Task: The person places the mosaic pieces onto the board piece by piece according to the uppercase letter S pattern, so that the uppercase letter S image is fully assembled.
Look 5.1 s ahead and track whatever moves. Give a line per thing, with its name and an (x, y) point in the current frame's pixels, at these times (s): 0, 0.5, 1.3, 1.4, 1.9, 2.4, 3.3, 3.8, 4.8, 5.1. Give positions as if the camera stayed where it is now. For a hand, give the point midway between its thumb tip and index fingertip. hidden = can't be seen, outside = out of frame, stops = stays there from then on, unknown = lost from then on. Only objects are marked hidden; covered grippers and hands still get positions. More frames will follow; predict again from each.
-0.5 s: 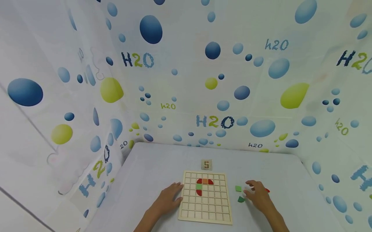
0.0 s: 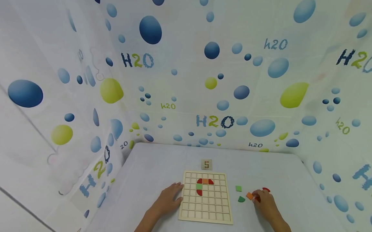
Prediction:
orange square tile: (250, 196) (248, 194) (246, 192) (246, 192) (241, 188) (221, 186) (205, 192) stops
right hand: (248, 197) (243, 195) (240, 191) (240, 191) (234, 187) (216, 185) (199, 196) (199, 196) (252, 184) (258, 188)

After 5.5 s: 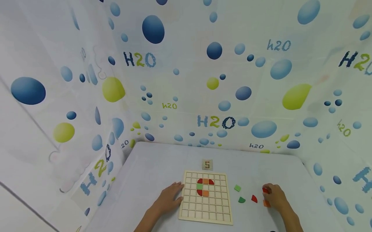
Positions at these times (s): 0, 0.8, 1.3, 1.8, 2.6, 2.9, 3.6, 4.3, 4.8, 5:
red quarter-circle tile: (266, 190) (263, 190) (251, 187) (229, 187) (213, 192) stops
right hand: (259, 191) (256, 191) (244, 189) (223, 189) (206, 194) (205, 196) (206, 197) (218, 192) (248, 193) (258, 198)

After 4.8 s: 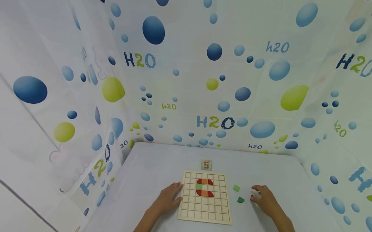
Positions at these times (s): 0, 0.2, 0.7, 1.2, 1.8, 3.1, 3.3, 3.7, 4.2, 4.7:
orange square tile: (265, 203) (264, 203) (264, 203) (263, 203) (258, 201) (213, 199) stops
right hand: (246, 193) (256, 198) (258, 204) (257, 203) (252, 200) (206, 202) stops

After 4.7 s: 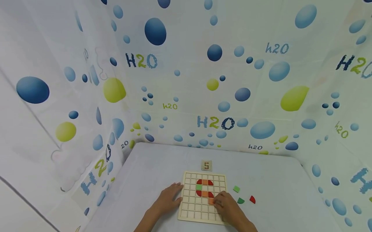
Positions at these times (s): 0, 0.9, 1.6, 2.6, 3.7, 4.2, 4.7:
red quarter-circle tile: (252, 200) (253, 200) (254, 200) (248, 200) (213, 206) (211, 209) (211, 209)
right hand: (208, 204) (245, 201) (247, 202) (240, 202) (206, 211) stops

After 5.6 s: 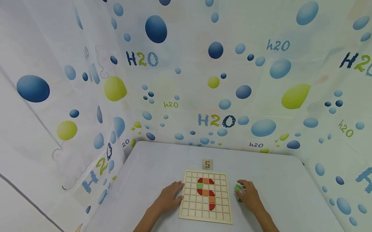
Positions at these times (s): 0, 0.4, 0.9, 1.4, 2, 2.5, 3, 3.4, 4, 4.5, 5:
light green square tile: (238, 188) (237, 187) (236, 188) (235, 188) (232, 188) (232, 190) (235, 189) (236, 188) (235, 189) (232, 188) (216, 193)
right hand: (232, 187) (231, 187) (231, 188) (230, 188) (225, 189) (225, 191) (229, 190) (231, 188) (229, 189) (226, 188) (210, 194)

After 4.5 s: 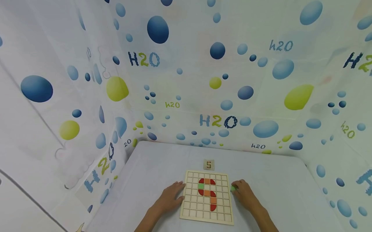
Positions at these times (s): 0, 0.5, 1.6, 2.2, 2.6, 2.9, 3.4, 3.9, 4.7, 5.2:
light green square tile: (234, 189) (217, 194) (207, 206) stops
dark green quarter-circle tile: (242, 201) (242, 201) (242, 201) (242, 201) (242, 201) (242, 201) (243, 200) (240, 199) (238, 199) (235, 195)
right hand: (228, 188) (211, 195) (201, 210) (201, 211) (202, 211) (209, 205) (237, 200) (235, 200) (233, 200) (229, 196)

